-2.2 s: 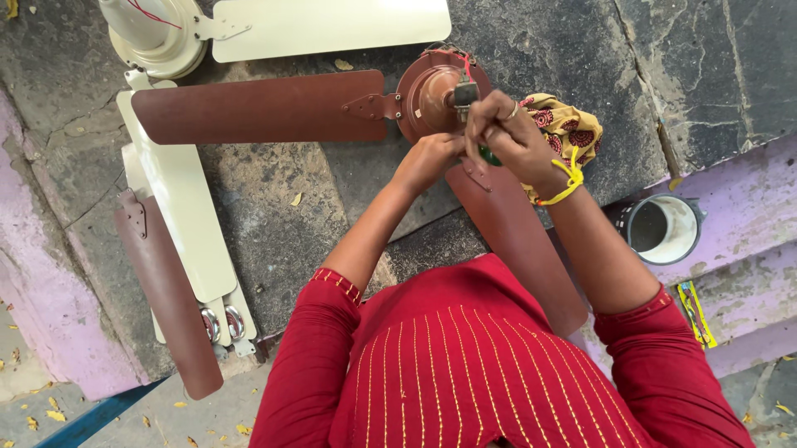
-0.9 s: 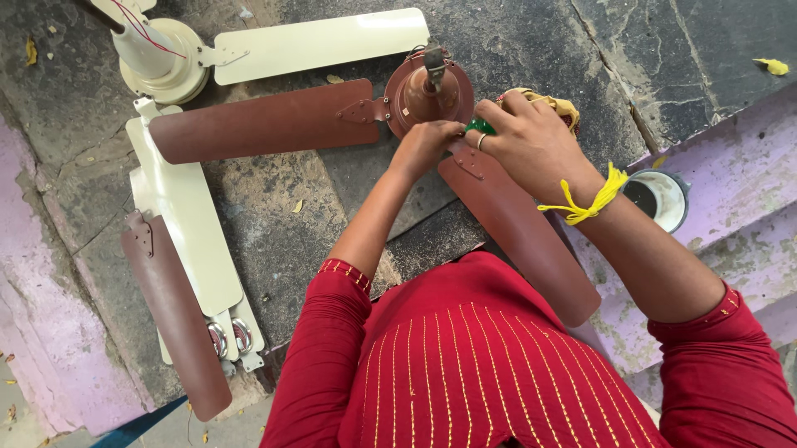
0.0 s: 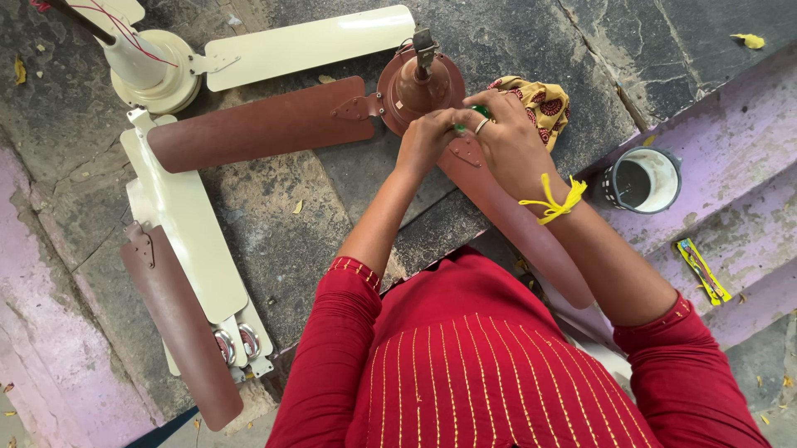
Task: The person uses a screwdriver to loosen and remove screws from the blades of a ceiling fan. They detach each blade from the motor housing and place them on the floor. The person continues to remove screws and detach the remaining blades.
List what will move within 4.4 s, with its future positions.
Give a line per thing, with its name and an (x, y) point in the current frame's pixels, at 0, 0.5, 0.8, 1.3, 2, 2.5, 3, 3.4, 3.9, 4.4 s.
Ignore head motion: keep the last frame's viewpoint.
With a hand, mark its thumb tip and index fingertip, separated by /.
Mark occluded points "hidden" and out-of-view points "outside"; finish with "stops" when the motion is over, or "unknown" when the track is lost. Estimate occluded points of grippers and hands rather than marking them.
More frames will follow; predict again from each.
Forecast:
green-handled screwdriver: (473, 118) (481, 132) (491, 117) (525, 84) (511, 130) (494, 132) (469, 145) (468, 144) (471, 142) (460, 145)
small metal screw: hidden hidden hidden hidden hidden hidden (419, 188) (419, 188) (418, 184) (385, 198)
left hand: (461, 129)/(456, 124) (460, 128)/(461, 124) (472, 134)/(459, 126) (419, 159)/(415, 151) (438, 168)/(436, 155) (414, 173)/(413, 170) (393, 197)/(389, 195) (402, 198)/(393, 193) (415, 185)/(416, 181) (393, 204)/(382, 195)
right hand: (466, 133)/(458, 115) (485, 139)/(470, 127) (497, 129)/(490, 107) (557, 80)/(552, 56) (533, 137)/(532, 119) (516, 142)/(512, 124) (488, 153)/(482, 138) (488, 148)/(486, 134) (490, 147)/(488, 133) (479, 150)/(473, 138)

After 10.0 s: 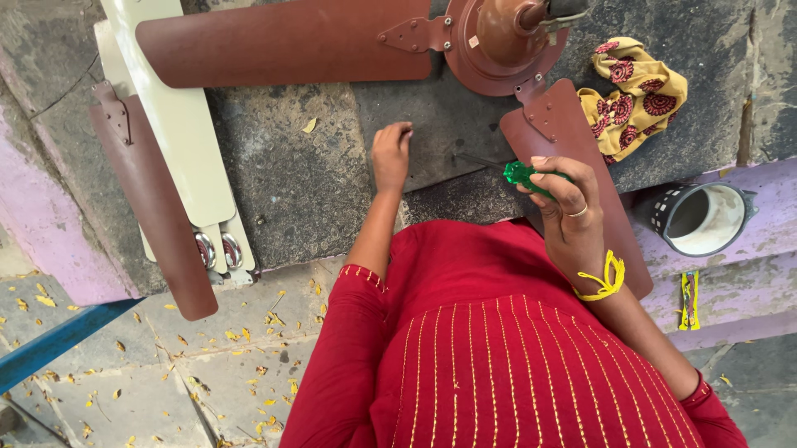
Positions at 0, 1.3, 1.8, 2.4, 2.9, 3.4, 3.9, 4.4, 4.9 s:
green-handled screwdriver: (514, 173) (513, 171) (516, 175) (483, 186) (438, 183) (438, 178) (441, 174) (451, 174) (453, 172)
small metal screw: hidden (403, 136) (403, 136) (364, 172) (379, 118) (378, 120) (374, 120) hidden hidden
left hand: (411, 133)/(408, 125) (403, 140)/(402, 130) (406, 142)/(401, 129) (367, 164)/(363, 162) (386, 117)/(380, 111) (388, 123)/(384, 112) (382, 124)/(383, 115) (392, 121)/(383, 113) (388, 120)/(382, 113)
right hand: (535, 188)/(535, 177) (533, 185)/(534, 174) (536, 190)/(537, 178) (487, 187)/(480, 180) (451, 203)/(442, 199) (446, 206)/(438, 200) (451, 202)/(444, 196) (461, 202)/(456, 197) (465, 201)/(459, 193)

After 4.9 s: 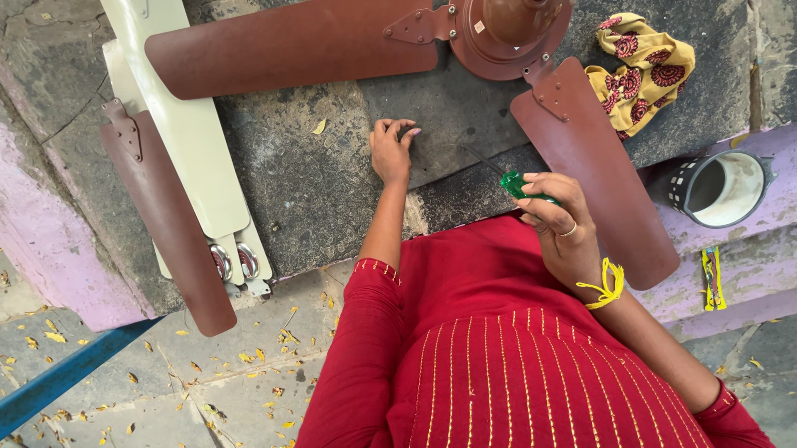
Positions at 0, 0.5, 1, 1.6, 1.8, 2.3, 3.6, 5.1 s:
green-handled screwdriver: (512, 182) (515, 179) (508, 178) (455, 205) (447, 211) (487, 204) (703, 100) (730, 88)
brown ceiling fan: (509, 21) (509, 21) (509, 21) (509, 21) (509, 21) (509, 21) (509, 21) (550, 11)
small metal screw: hidden hidden hidden (297, 246) (288, 214) stops
left hand: (418, 132)/(411, 126) (420, 136)/(413, 129) (403, 135)/(400, 131) (310, 231)/(304, 232) (312, 229)/(305, 229) (343, 220)/(326, 225) (540, 116)/(553, 69) (547, 90)/(553, 76)
right hand: (523, 210)/(524, 203) (526, 204)/(528, 196) (517, 201)/(520, 194) (468, 219)/(461, 216) (462, 225)/(452, 223) (494, 215)/(503, 197) (713, 127)/(783, 115) (745, 110)/outside

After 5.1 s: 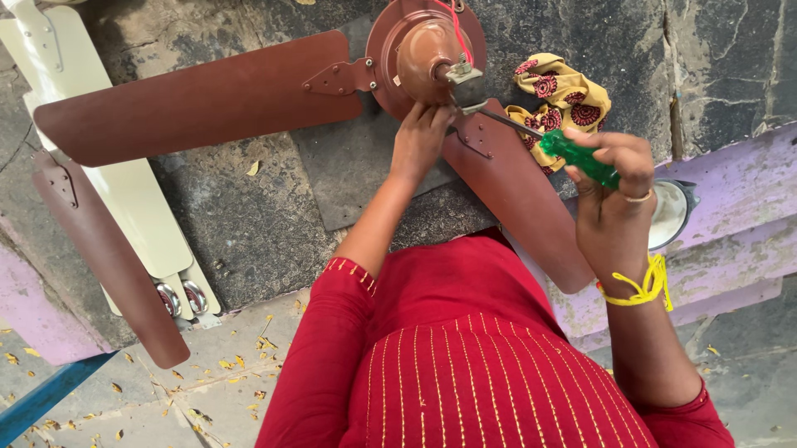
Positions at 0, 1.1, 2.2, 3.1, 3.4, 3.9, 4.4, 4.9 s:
green-handled screwdriver: (554, 143) (531, 106) (518, 143) (521, 158) (523, 139) (517, 111) (518, 178) (494, 178)
brown ceiling fan: (426, 60) (431, 66) (434, 69) (405, 51) (408, 50) stops
left hand: (449, 125)/(452, 112) (486, 99)/(493, 93) (473, 114)/(474, 111) (436, 148)/(443, 105) (439, 150)/(434, 118) (439, 152)/(437, 116) (436, 150)/(449, 116) (439, 152)/(445, 116)
right hand: (575, 160)/(606, 157) (547, 97)/(553, 90) (493, 163)/(501, 135) (570, 218)/(534, 158) (563, 204)/(534, 137) (558, 143)/(536, 106) (540, 237)/(536, 195) (513, 229)/(504, 184)

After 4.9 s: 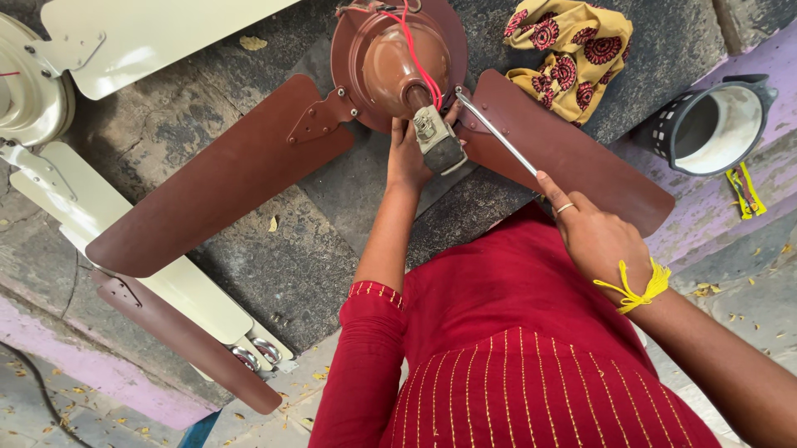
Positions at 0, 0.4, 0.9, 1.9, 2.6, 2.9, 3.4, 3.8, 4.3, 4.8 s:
green-handled screwdriver: (529, 167) (528, 166) (558, 112) outside hidden hidden hidden hidden hidden hidden
brown ceiling fan: (398, 65) (399, 66) (401, 66) (460, 86) stops
left hand: (462, 141)/(457, 101) (455, 141)/(443, 97) (453, 139)/(446, 101) (452, 116)/(445, 103) (594, 26)/outside (602, 6)/outside (609, 11)/outside outside (602, 22)/outside (610, 32)/outside
right hand: (565, 218)/(543, 170) (567, 213)/(543, 165) (601, 129)/(570, 104) (495, 48)/(495, 31) (487, 101)/(489, 80) (568, 28)/outside outside (526, 20)/outside (451, 100)/(454, 63) (462, 71)/(457, 46)

